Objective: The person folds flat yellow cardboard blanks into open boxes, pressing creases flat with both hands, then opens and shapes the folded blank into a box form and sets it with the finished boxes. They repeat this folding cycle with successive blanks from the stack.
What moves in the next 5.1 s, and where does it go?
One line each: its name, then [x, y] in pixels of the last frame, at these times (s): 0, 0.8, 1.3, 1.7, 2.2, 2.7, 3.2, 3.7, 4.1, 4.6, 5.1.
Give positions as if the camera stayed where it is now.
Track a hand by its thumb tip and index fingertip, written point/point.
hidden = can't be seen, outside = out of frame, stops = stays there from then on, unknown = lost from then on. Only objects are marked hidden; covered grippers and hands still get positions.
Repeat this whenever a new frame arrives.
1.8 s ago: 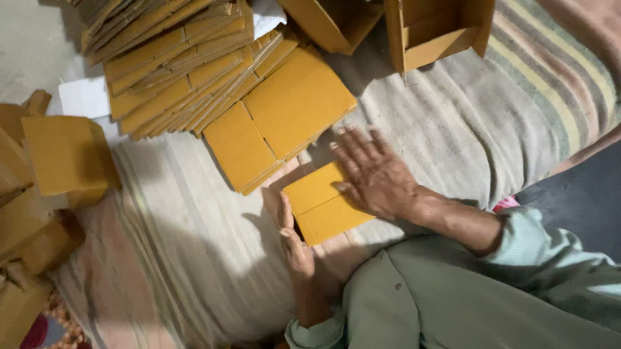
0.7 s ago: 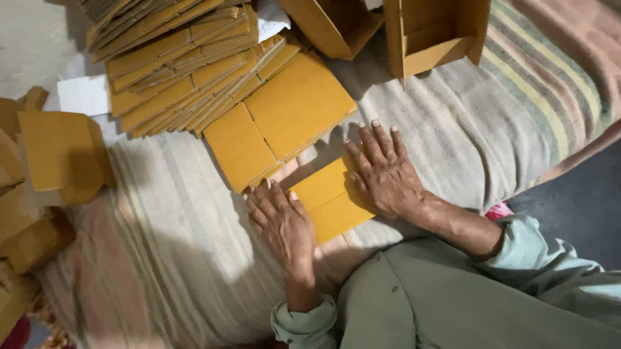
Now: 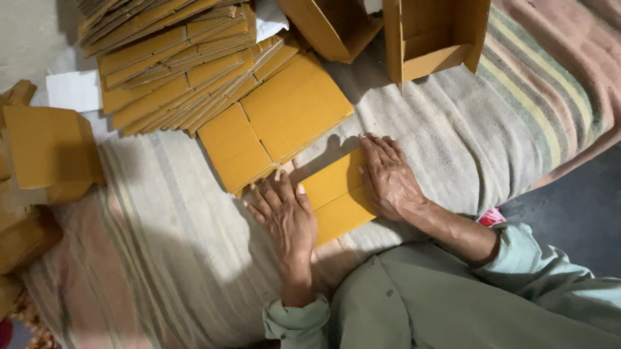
left hand: [302, 185]/[280, 168] [309, 173]/[299, 177] [349, 149]/[337, 150] [312, 166]/[304, 174] [345, 156]/[332, 156] [327, 178]/[306, 167] [317, 188]/[290, 170] [294, 192]/[284, 177] [300, 195]/[286, 177] [294, 196]/[287, 179] [295, 197]/[285, 178]
right hand: [364, 170]/[366, 137] [367, 167]/[367, 135] [367, 165]/[365, 136] [368, 167]/[368, 133] [370, 164]/[370, 131] [361, 170]/[359, 137] [354, 174]/[352, 140] [296, 205]/[286, 177] [335, 179]/[335, 139] [310, 234]/[296, 194] [333, 213]/[339, 166]

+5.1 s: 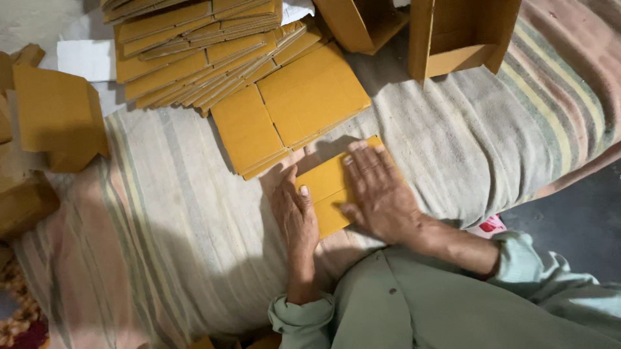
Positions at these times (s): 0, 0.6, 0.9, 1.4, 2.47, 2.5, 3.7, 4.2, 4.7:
yellow cardboard box: [347, 187] [348, 187] [349, 186] [349, 187] [346, 187] [346, 187] [346, 189] [347, 189] [274, 200]
left hand: [304, 184]/[294, 166] [308, 187]/[292, 169] [310, 188]/[293, 169] [301, 190]/[291, 171] [301, 191]/[287, 173] [301, 191]/[286, 173] [306, 188]/[286, 175] [309, 192]/[288, 176] [301, 199]/[299, 190]
right hand: [340, 205]/[349, 159] [353, 219]/[339, 171] [346, 227]/[333, 172] [334, 236]/[326, 174] [363, 184]/[382, 135] [363, 183]/[381, 135] [337, 177]/[344, 133] [369, 160]/[393, 118] [320, 174]/[326, 142]

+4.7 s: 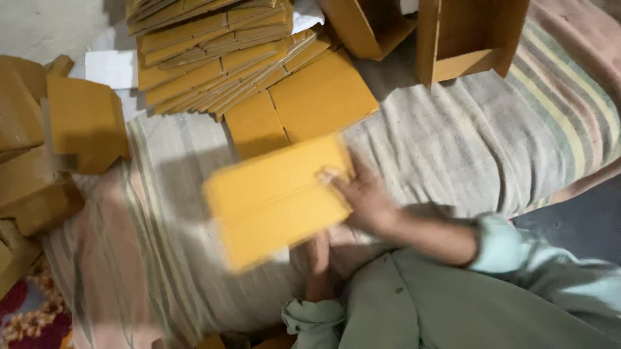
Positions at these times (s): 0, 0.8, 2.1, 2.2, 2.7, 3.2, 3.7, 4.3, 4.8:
yellow cardboard box blank: [300, 110] [299, 108] [350, 184] [344, 183] [339, 172] [337, 168] [338, 173] stops
left hand: [311, 202]/[309, 193] [241, 150]/[226, 152] [264, 237]/[267, 207] [264, 232]/[267, 201] [294, 274]/[250, 215] [318, 230]/[251, 179] [311, 223]/[303, 189] [312, 196]/[275, 164] [300, 210]/[273, 171]
right hand: [329, 177]/[335, 146] [350, 97]/[367, 75] [433, 151]/[409, 136] [426, 155]/[404, 138] [440, 160]/[410, 115] [414, 172]/[377, 102] [380, 186]/[368, 177] [374, 161]/[383, 115] [318, 204]/[325, 150]

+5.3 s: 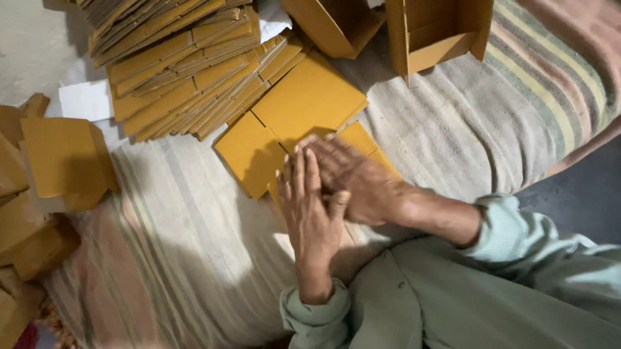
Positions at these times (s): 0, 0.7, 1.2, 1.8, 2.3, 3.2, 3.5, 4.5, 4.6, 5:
left hand: [350, 193]/[309, 149] [333, 162]/[306, 137] [342, 152]/[318, 133] [318, 163]/[295, 152] [308, 177]/[285, 156] [289, 180]/[280, 164] [283, 182]/[276, 163] [283, 181]/[278, 172] [279, 183]/[274, 172] [282, 183]/[279, 172]
right hand: [327, 205]/[302, 161] [359, 168]/[352, 128] [358, 171]/[349, 130] [360, 170]/[353, 128] [360, 177]/[349, 129] [309, 214]/[294, 173] [326, 191]/[322, 145] [306, 179]/[307, 142] [290, 198]/[284, 161] [334, 160]/[332, 123]

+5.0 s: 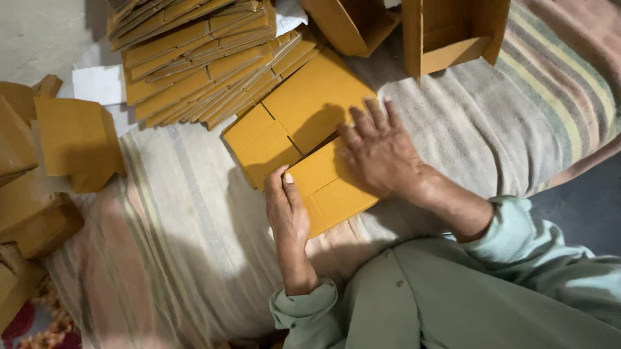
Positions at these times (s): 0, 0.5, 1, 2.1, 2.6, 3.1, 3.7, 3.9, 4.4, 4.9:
left hand: [287, 176]/[285, 166] [283, 179]/[282, 167] [298, 181]/[285, 161] [352, 219]/[314, 165] [334, 212]/[305, 166] [340, 225]/[288, 185] [348, 224]/[304, 183] [344, 222]/[294, 185] [352, 221]/[307, 179] [341, 214]/[311, 174]
right hand: [340, 157]/[341, 120] [306, 221]/[291, 177] [354, 216]/[351, 143] [342, 215]/[322, 160] [345, 210]/[332, 155] [379, 186]/[356, 147] [361, 197]/[342, 160] [373, 190]/[356, 151] [364, 192]/[342, 160] [360, 200]/[344, 162]

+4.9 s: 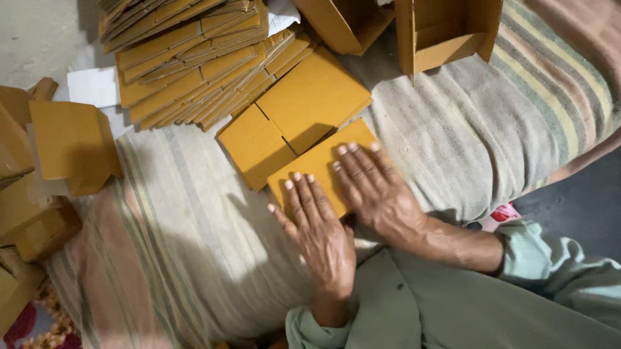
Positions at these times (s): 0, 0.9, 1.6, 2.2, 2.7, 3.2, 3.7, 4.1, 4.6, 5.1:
yellow cardboard box blank: [334, 175] [333, 174] [336, 174] [336, 180] [318, 155] [324, 169] [329, 170] stops
left hand: [337, 214]/[306, 174] [321, 190]/[294, 168] [312, 171]/[283, 153] [300, 198]/[286, 184] [313, 201]/[288, 173] [308, 195]/[263, 181] [311, 194]/[297, 176] [306, 207]/[281, 175] [304, 207]/[281, 174] [288, 210]/[267, 179]
right hand: [355, 199]/[339, 161] [356, 197]/[362, 144] [332, 165]/[340, 121] [353, 174]/[380, 127] [374, 165]/[353, 124] [372, 151]/[375, 128] [372, 149]/[369, 114] [298, 192]/[290, 151] [325, 154]/[318, 116] [281, 198]/[269, 166]

